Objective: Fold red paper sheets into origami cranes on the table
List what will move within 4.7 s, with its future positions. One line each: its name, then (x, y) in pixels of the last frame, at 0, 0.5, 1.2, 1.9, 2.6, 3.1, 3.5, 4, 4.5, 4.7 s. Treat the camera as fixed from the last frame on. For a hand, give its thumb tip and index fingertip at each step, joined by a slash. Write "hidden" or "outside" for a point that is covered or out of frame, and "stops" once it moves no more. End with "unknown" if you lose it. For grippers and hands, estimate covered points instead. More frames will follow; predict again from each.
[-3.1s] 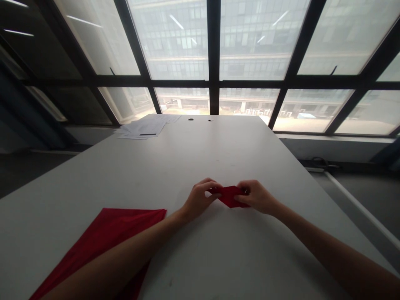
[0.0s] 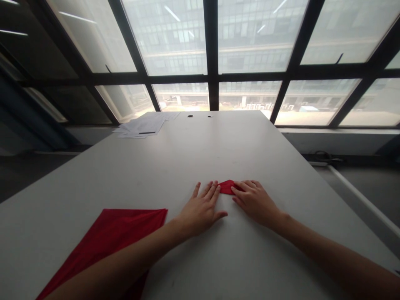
small red folded paper crane: (227, 187) (230, 188) (233, 198) (232, 200) (235, 204) (235, 205) (235, 205) (235, 204) (232, 198) (233, 197)
left hand: (227, 214)/(224, 188) (229, 207)/(228, 192) (227, 199)/(233, 193) (228, 200)/(234, 193) (234, 212)/(240, 198) (235, 218)/(241, 202) (235, 220)/(241, 203) (236, 219)/(240, 205) (236, 225)/(241, 197) (236, 228)/(242, 199)
right hand: (235, 197)/(230, 191) (232, 201)/(231, 196) (238, 194)/(236, 190) (236, 193)/(233, 202) (238, 190)/(230, 190) (238, 188)/(231, 191) (238, 188)/(231, 189) (236, 187)/(232, 175) (237, 192)/(232, 177) (237, 191)/(232, 177)

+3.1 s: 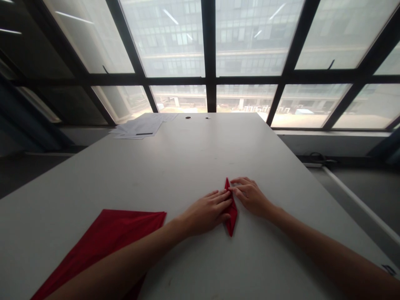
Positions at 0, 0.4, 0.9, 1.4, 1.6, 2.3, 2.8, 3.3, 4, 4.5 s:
small red folded paper crane: (231, 205) (231, 205) (231, 204) (229, 198) (230, 198) (229, 200) (231, 191) (235, 186) (230, 193) (230, 193)
left hand: (231, 218)/(237, 201) (231, 220)/(237, 203) (232, 218)/(236, 204) (232, 225)/(237, 197) (232, 228)/(239, 199) (233, 236)/(239, 200) (231, 236)/(239, 201) (225, 205)/(233, 196) (233, 219)/(233, 190) unknown
right hand: (234, 188)/(228, 192) (234, 188)/(228, 190) (233, 187)/(229, 176) (233, 192)/(228, 178) (233, 191)/(229, 178) (235, 196)/(225, 182) (238, 187)/(233, 174) (242, 182)/(240, 170) (231, 198)/(228, 181) (242, 184)/(247, 171)

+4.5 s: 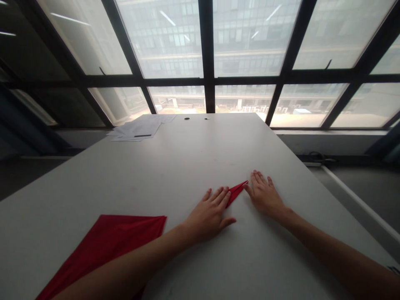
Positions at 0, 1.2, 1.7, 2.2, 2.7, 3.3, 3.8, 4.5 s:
small red folded paper crane: (231, 195) (233, 188) (232, 188) (227, 188) (227, 193) (228, 193) (226, 191) (214, 179)
right hand: (243, 185)/(248, 172) (239, 191)/(240, 177) (239, 191)/(239, 177) (234, 194)/(230, 186) (233, 193)/(228, 198) (235, 183)/(233, 187) (227, 185)/(228, 178) (216, 178)/(214, 177)

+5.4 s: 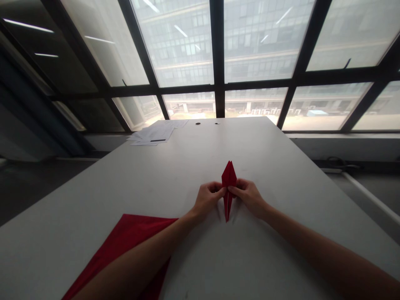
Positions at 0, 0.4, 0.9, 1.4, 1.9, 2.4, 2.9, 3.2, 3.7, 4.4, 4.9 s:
small red folded paper crane: (229, 187) (230, 187) (232, 185) (232, 184) (234, 182) (235, 179) (236, 180) (232, 186) (231, 189) (229, 187) (232, 190)
left hand: (228, 188)/(228, 189) (229, 189)/(229, 190) (231, 189)/(226, 187) (231, 190)/(228, 188) (234, 196)/(232, 189) (225, 188)/(226, 189) (226, 188)/(224, 185) (228, 189)/(227, 187) (229, 189)/(226, 185) (228, 188)/(224, 178) (230, 190)/(232, 191)
right hand: (229, 187)/(227, 185) (230, 187)/(228, 184) (232, 185)/(231, 181) (232, 185)/(231, 181) (235, 181)/(235, 179) (234, 181)/(234, 178) (237, 180)/(236, 178) (233, 189)/(228, 186) (231, 195)/(226, 191) (228, 190)/(224, 186) (232, 182)/(230, 184)

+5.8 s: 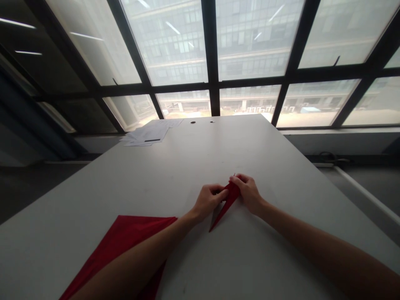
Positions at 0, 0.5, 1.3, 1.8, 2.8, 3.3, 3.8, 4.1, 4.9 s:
small red folded paper crane: (232, 192) (222, 181) (211, 175) (213, 176) (217, 181) (221, 186) (220, 183) (220, 184) (225, 189)
left hand: (232, 190)/(231, 195) (220, 181)/(223, 181) (217, 180)/(215, 177) (219, 181)/(218, 179) (223, 190)/(221, 193) (226, 198)/(224, 202) (224, 192)/(223, 199) (228, 192)/(228, 196) (226, 187)/(225, 194)
right hand: (230, 178)/(234, 185) (226, 183)/(225, 173) (223, 190)/(225, 185) (223, 192)/(224, 191) (231, 183)/(231, 180) (227, 181)/(230, 167) (225, 185)/(224, 183) (225, 183)/(224, 187) (227, 180)/(230, 187)

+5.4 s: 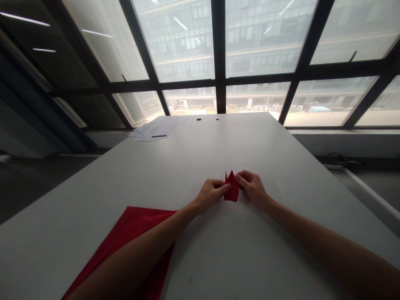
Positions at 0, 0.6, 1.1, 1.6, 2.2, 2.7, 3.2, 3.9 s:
left hand: (233, 185)/(231, 193) (233, 187)/(233, 193) (232, 184)/(231, 190) (229, 180)/(229, 186) (229, 180)/(229, 187) (228, 179)/(227, 186) (227, 178)/(228, 183) (227, 180)/(227, 176)
right hand: (235, 175)/(236, 180) (237, 174)/(240, 182) (241, 169)/(235, 176) (230, 182)/(234, 187) (232, 179)/(236, 185) (232, 179)/(232, 185) (229, 184)/(228, 186) (230, 185)/(228, 186)

